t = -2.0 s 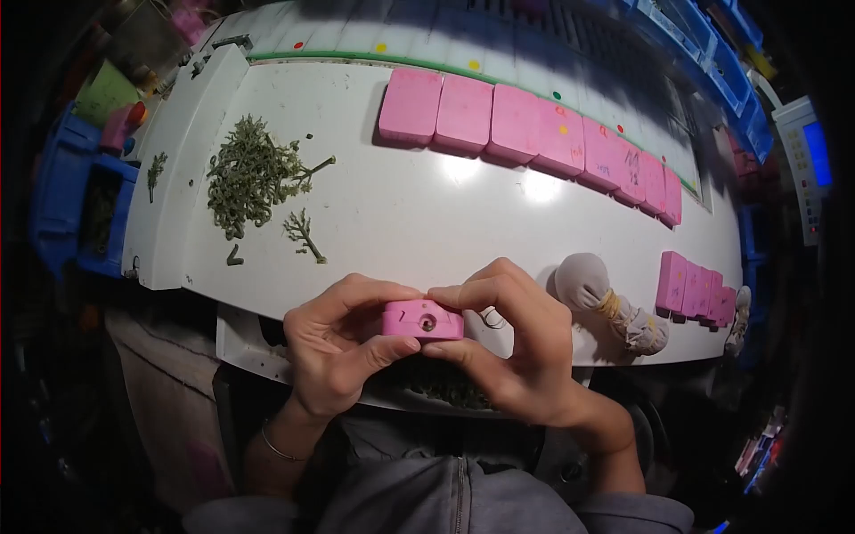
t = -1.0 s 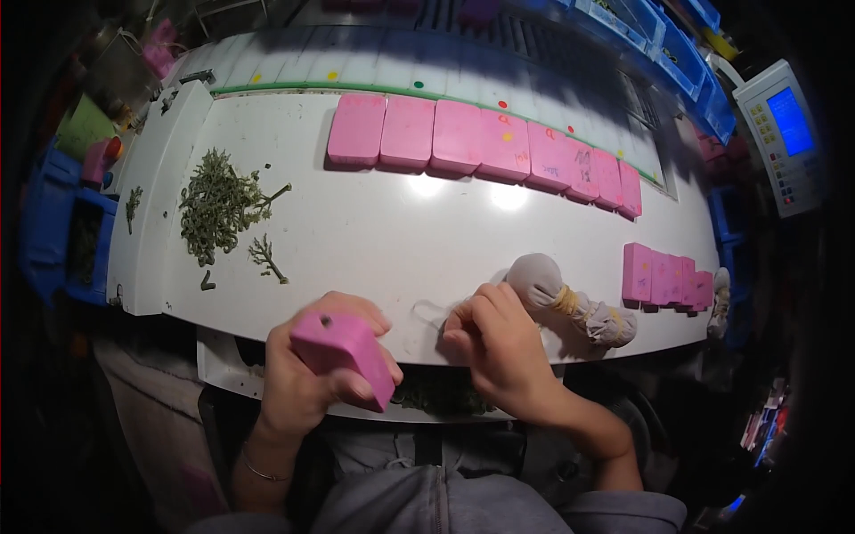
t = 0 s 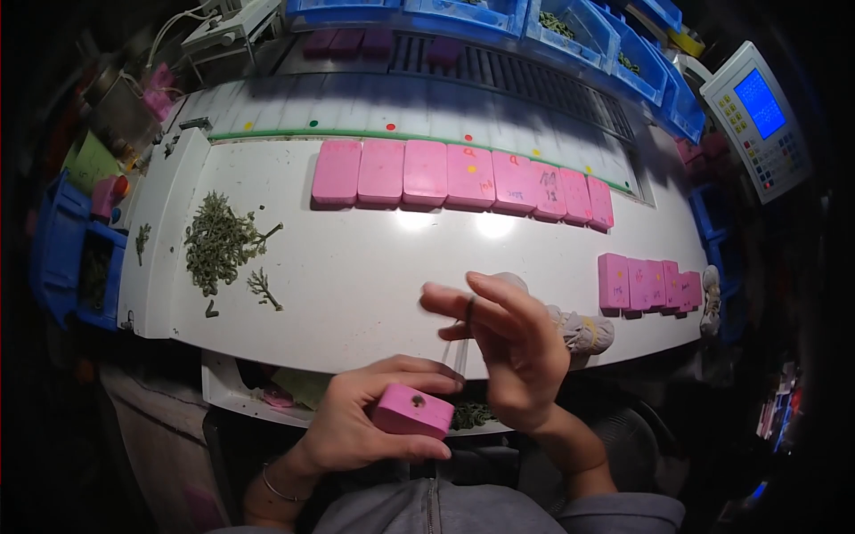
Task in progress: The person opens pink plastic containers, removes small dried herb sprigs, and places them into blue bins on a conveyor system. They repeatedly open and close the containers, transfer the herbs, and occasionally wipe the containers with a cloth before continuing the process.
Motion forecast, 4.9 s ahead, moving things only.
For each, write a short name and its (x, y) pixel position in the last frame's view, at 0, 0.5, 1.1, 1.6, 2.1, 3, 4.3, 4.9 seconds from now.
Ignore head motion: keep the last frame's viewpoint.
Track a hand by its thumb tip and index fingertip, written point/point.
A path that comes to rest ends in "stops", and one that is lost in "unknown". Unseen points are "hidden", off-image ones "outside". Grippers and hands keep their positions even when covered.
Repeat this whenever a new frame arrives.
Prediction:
pink rectangular mold: (413, 413) (391, 347) (396, 338) (423, 351) (386, 302) (224, 87) hidden hidden
pink rectangular mold: (600, 203) (600, 203) (600, 203) (600, 203) (600, 203) (600, 203) (605, 220) (457, 294)
thin dark rubber band: (464, 340) (438, 360) (436, 360) (453, 348) (404, 296) hidden hidden hidden
left hand: (442, 450)/(447, 370) (394, 354)/(373, 304) (386, 345)/(367, 300) (430, 372)/(410, 313) (410, 351)/(350, 262) (227, 94)/(214, 95) (465, 296)/(480, 279) (413, 258)/(471, 275)
right hand: (470, 338)/(476, 273) (414, 394)/(415, 330) (412, 400)/(416, 315) (447, 370)/(441, 332) (404, 328)/(407, 282) (379, 313)/(368, 278) (599, 241)/(613, 182) (470, 362)/(500, 332)

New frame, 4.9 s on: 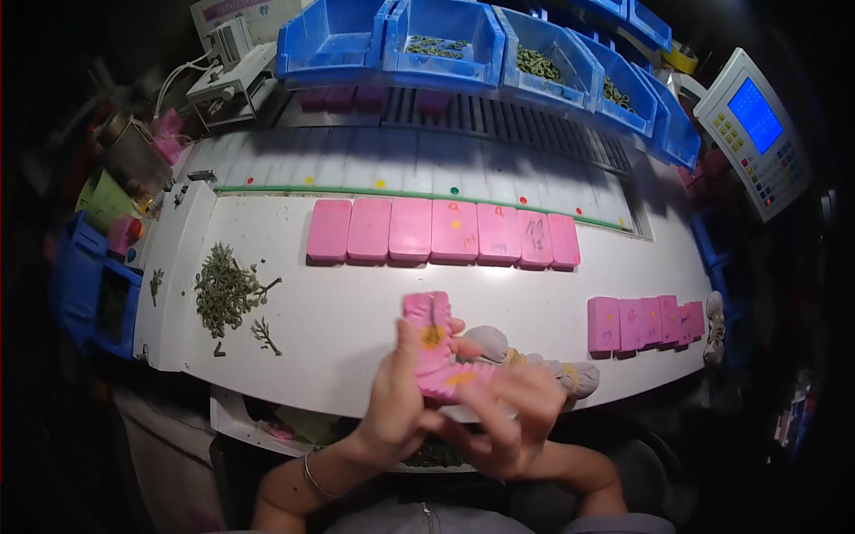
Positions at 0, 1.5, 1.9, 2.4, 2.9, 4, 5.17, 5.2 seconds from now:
pink rectangular mold: (433, 350) (422, 394) (446, 413) (474, 434) (466, 422) (417, 379) (373, 333) (387, 339)
tied grey cloth pouch: (528, 363) (528, 363) (528, 363) (528, 363) (528, 363) (464, 347) (486, 340) (505, 338)
small green sprig: (433, 327) (447, 388) (459, 388) hidden hidden hidden hidden hidden
left hand: (395, 316)/(455, 328) (426, 386)/(436, 358) (424, 395)/(443, 376) (436, 405)/(435, 407) (445, 422)/(439, 420) (386, 300)/(443, 350) (341, 311)/(397, 313) (346, 316)/(402, 315)
right hand: (442, 412)/(465, 389) (462, 403)/(464, 387) (458, 398)/(463, 388) (476, 436)/(476, 416) (729, 280)/(728, 277) (470, 372)/(445, 330) (472, 396)/(458, 325) (457, 393)/(456, 315)

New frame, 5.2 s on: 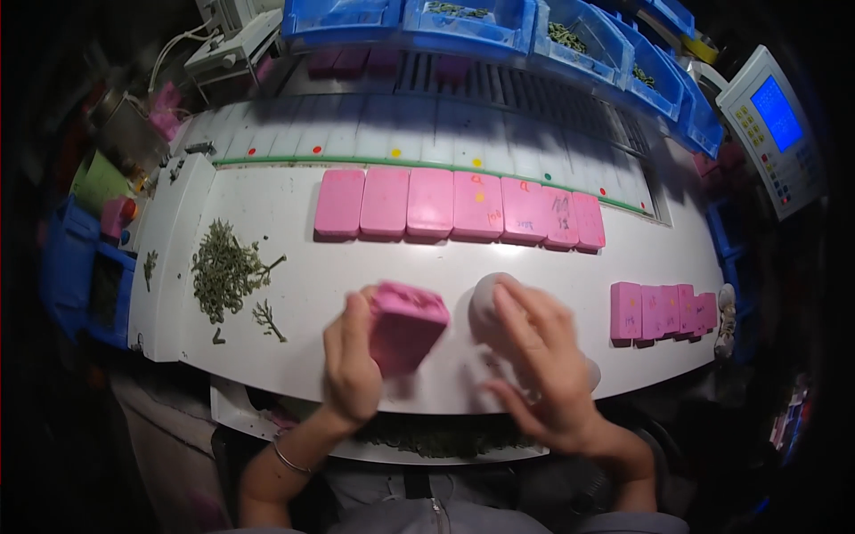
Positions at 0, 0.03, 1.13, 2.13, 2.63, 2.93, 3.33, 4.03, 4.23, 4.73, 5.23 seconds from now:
pink rectangular mold: (405, 327) (426, 334) (242, 118) (249, 78) hidden hidden hidden hidden hidden hidden hidden
pink rectangular mold: (589, 222) (589, 222) (586, 224) (476, 295) (432, 341) (435, 360) (438, 359) (420, 398) (453, 421) (456, 418) (440, 395)
tied grey cloth pouch: (514, 324) (538, 324) stops
curly green sprig: hidden hidden hidden hidden (430, 305) (442, 329) (448, 333) (478, 347) (458, 354) (453, 366) (451, 354)
left hand: (352, 293)/(415, 294) (358, 299)/(420, 297) (274, 148)/(287, 155) (497, 303)/(492, 291) (395, 281)/(461, 307) (414, 307)/(455, 338) (410, 296)/(453, 340) (373, 292)/(462, 336) (471, 375)/(476, 355) (469, 378)/(466, 365) (456, 361)/(453, 353)
right hand: (495, 385)/(486, 308) (481, 382)/(486, 297) (571, 266)/(578, 200) (478, 336)/(499, 253) (450, 418)/(441, 392) (473, 316)/(468, 292) (464, 331)/(471, 314) (510, 341)/(522, 332) (478, 370)/(494, 354) (486, 379)/(491, 363) (481, 360)/(474, 353)

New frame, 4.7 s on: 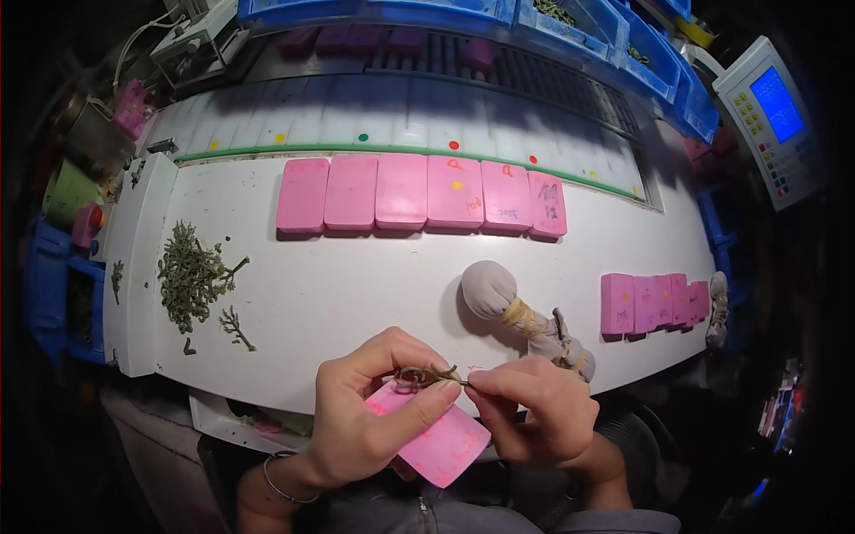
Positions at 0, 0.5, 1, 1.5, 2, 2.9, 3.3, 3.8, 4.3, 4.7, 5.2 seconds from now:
pink rectangular mold: (434, 435) (422, 410) (374, 329) (422, 334) (375, 362) (390, 384) (387, 386) (377, 400) (368, 393) (333, 372) (343, 338)
tied grey cloth pouch: (522, 318) (522, 318) (522, 318) (508, 327) (493, 336) (444, 335) (441, 329) (480, 323) (440, 341) (479, 360) (439, 390)
curly green sprig: (430, 378) (428, 362) outside hidden hidden hidden hidden hidden hidden hidden hidden
left hand: (448, 391)/(444, 376) (434, 368)/(431, 360) (333, 248)/(383, 250) (369, 253)/(442, 287) (337, 271)/(405, 320) (351, 272)/(422, 319) (351, 283)/(420, 333) (358, 303)/(415, 298) (339, 288)/(397, 286) (309, 290)/(366, 259) (296, 279)/(373, 277)
right hand: (467, 390)/(471, 377) (461, 367)/(454, 358) outside (483, 349)/(454, 301) (505, 372)/(484, 314) (467, 366)/(419, 331) (470, 371)/(423, 319) (499, 362)/(476, 279) (467, 379)/(423, 340) (482, 406)/(459, 351) (471, 429)/(420, 380)

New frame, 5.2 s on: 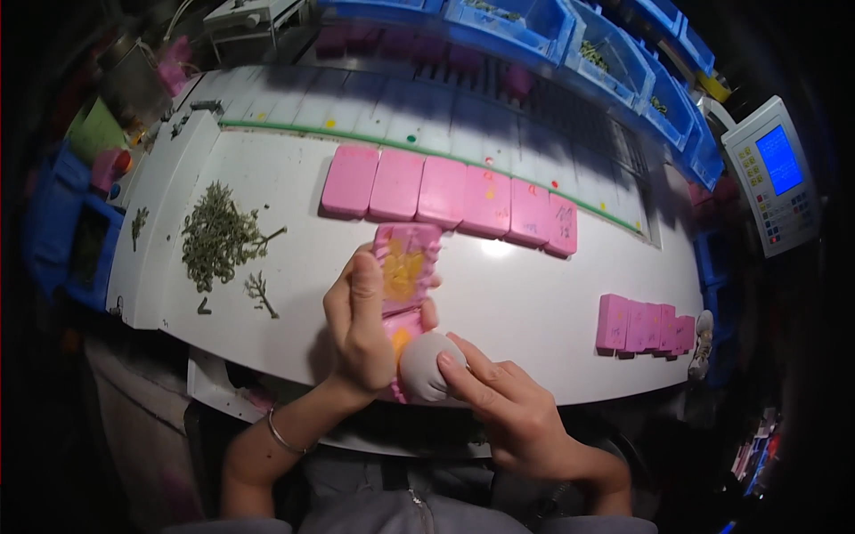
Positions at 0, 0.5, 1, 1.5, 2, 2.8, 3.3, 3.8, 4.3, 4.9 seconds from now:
pink rectangular mold: (405, 300) (463, 331) (459, 339) (445, 312) (448, 313) (244, 57) (273, 57) hidden hidden hidden
pink mold with black numbers: (562, 224) (562, 224) (562, 224) (562, 224) (562, 224) (562, 224) (564, 227) (524, 293) (465, 306) (446, 344)
tied grey cloth pouch: (452, 376) (510, 327) stops
leafy green sprig: hidden hidden hidden hidden hidden hidden hidden hidden (468, 362) (445, 305)
left hand: (345, 251)/(410, 262) (408, 328)/(432, 287) (439, 354)/(442, 315) (455, 346)/(456, 301) (435, 289)/(463, 330) (242, 72)/(228, 70) (311, 104)/(316, 93) (533, 294)/(523, 288) (424, 252)/(474, 267) (429, 269)/(476, 318)
right hand: (477, 417)/(443, 360) (455, 356)/(465, 316) (461, 357)/(471, 333) (468, 341)/(475, 305) (475, 334)/(479, 308) (565, 294)/(579, 250) (549, 266)/(577, 200) (494, 332)/(560, 248) (457, 436)/(443, 414) (430, 437)/(430, 414)

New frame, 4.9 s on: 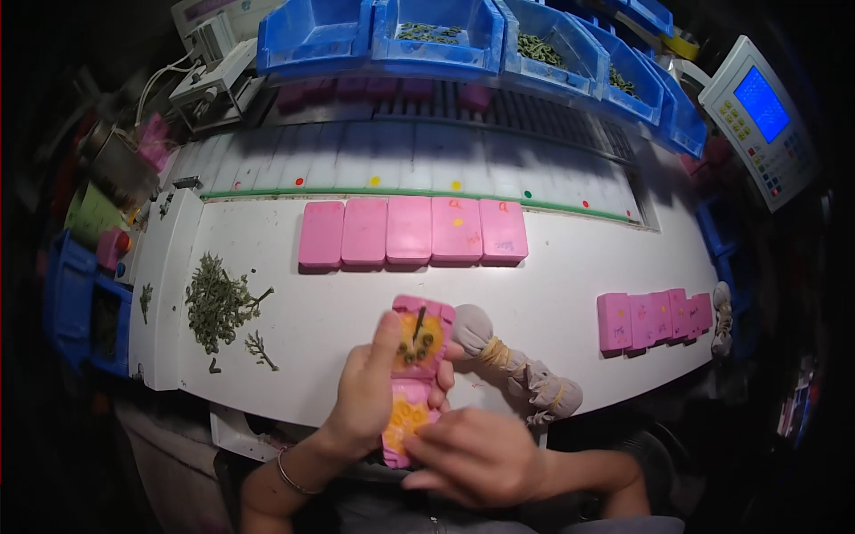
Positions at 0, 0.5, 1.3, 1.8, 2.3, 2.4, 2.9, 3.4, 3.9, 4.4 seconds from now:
pink mold with black numbers: (414, 379) (421, 401) (379, 415) (407, 398) (401, 410) (400, 413) (394, 426) (417, 442) (404, 428) hidden
leafy green sprig: (417, 340) (427, 375) (479, 374) (461, 379) (463, 378) (465, 378) (461, 385) (456, 404) (447, 393) hidden
left hand: (393, 310)/(453, 347) (395, 336)/(437, 375) (373, 322)/(435, 354) (433, 378)/(443, 361) (417, 382)/(427, 369) (420, 380)/(427, 368) (424, 405)/(427, 376) (422, 413)/(427, 393) (410, 400)/(409, 386) (402, 311)/(410, 304)
right hand: (418, 465)/(410, 444) (446, 372)/(445, 352) (488, 366)/(479, 353) (461, 391)/(455, 297) (452, 384)/(449, 370) (453, 385)/(451, 370) (453, 392)/(425, 384) (453, 420)/(427, 379) (483, 368)/(435, 381) (740, 313)/(731, 307)

